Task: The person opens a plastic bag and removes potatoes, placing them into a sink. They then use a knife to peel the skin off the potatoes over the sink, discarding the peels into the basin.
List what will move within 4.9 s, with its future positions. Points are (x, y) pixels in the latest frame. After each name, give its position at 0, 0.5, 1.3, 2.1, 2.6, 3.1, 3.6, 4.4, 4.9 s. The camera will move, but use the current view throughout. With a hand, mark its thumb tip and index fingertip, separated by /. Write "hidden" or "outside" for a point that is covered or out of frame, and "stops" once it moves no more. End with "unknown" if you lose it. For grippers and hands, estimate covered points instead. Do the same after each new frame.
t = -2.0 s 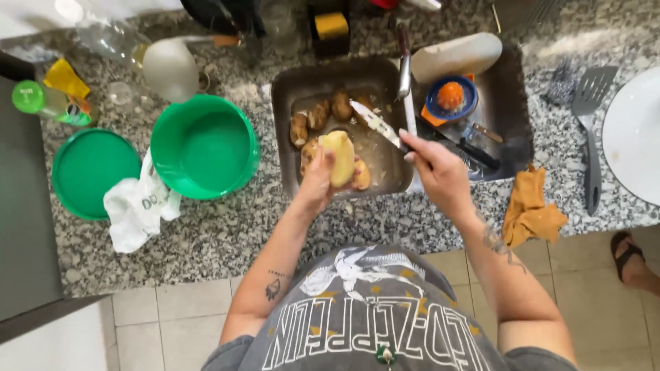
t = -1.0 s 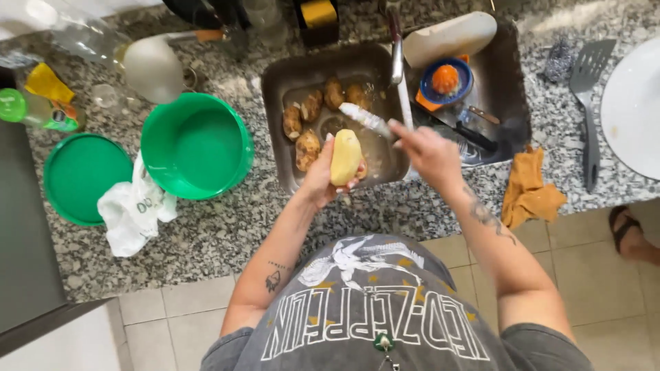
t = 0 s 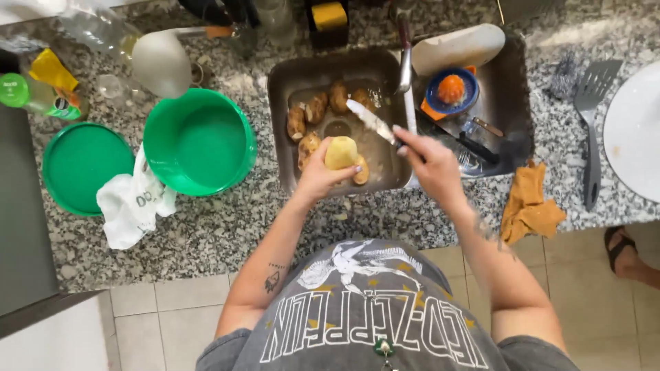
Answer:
peeled potato: (341, 154) (346, 155) (357, 155) (368, 160) (369, 152) (367, 150) (356, 147) stops
black-handled peeling knife: (393, 138) (399, 136) (401, 137) (393, 147) (386, 149) (384, 148) (405, 120) (402, 160) (404, 164)
left hand: (357, 171)/(342, 141) (361, 177)/(348, 145) (350, 151)/(358, 137) (372, 159)/(369, 135) (380, 162)/(370, 129) (378, 161)/(365, 129) (353, 155)/(353, 122) (335, 134)/(351, 124) (349, 134)/(355, 121)
right hand: (400, 150)/(395, 131) (412, 148)/(402, 133) (398, 133)/(395, 133) (370, 175)/(401, 160) (371, 169)/(394, 162) (381, 153)/(391, 165) (400, 134)/(411, 129) (409, 166)/(390, 146) (417, 167)/(387, 149)

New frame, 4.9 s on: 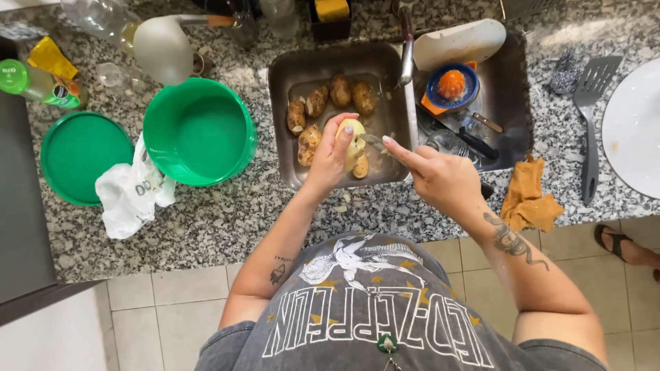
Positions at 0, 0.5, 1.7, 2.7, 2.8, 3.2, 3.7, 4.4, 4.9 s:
peeled potato: (351, 143) (335, 137) (340, 132) (321, 122) (326, 119) (329, 122) (315, 111) (332, 133) (327, 110)
black-handled peeling knife: (402, 157) (380, 162) (381, 163) (375, 156) (379, 150) (382, 148) (362, 159) (383, 152) (368, 165)
left hand: (348, 127)/(354, 115) (336, 130)/(328, 110) (337, 114)/(345, 107) (305, 108)/(306, 93) (309, 105)/(311, 92) (317, 106)/(315, 95) (311, 106)/(293, 89) (341, 110)/(346, 118) (314, 100)/(314, 82)
right hand: (415, 160)/(386, 142) (384, 168)/(364, 144) (384, 161)/(360, 143) (377, 157)/(361, 138) (385, 154)/(360, 134) (390, 157)/(360, 131) (356, 149)/(349, 128) (381, 149)/(354, 135) (359, 145)/(349, 130)

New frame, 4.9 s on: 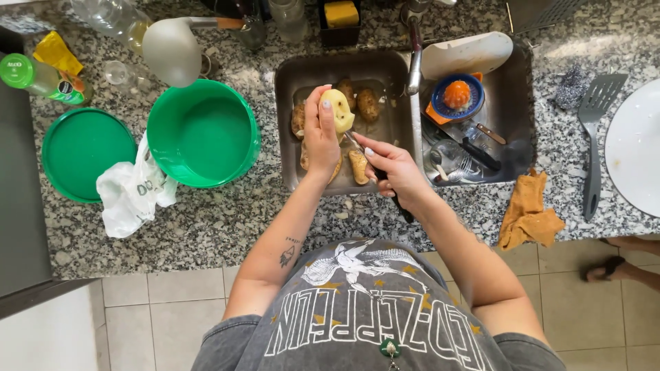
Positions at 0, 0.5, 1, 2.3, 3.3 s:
peeled potato: (336, 113) (333, 129) (348, 127) (349, 130) (327, 118)
black-handled peeling knife: (375, 171) (390, 141) (394, 160) (394, 152) (368, 158)
left hand: (324, 103)/(324, 85) (313, 109)/(329, 106) (340, 112)/(348, 102) (360, 128)/(360, 115) (316, 91)/(327, 95)
right hand: (367, 151)/(358, 135) (388, 148)/(380, 119) (401, 169)/(372, 141) (386, 155)/(365, 138) (358, 148)/(349, 129)

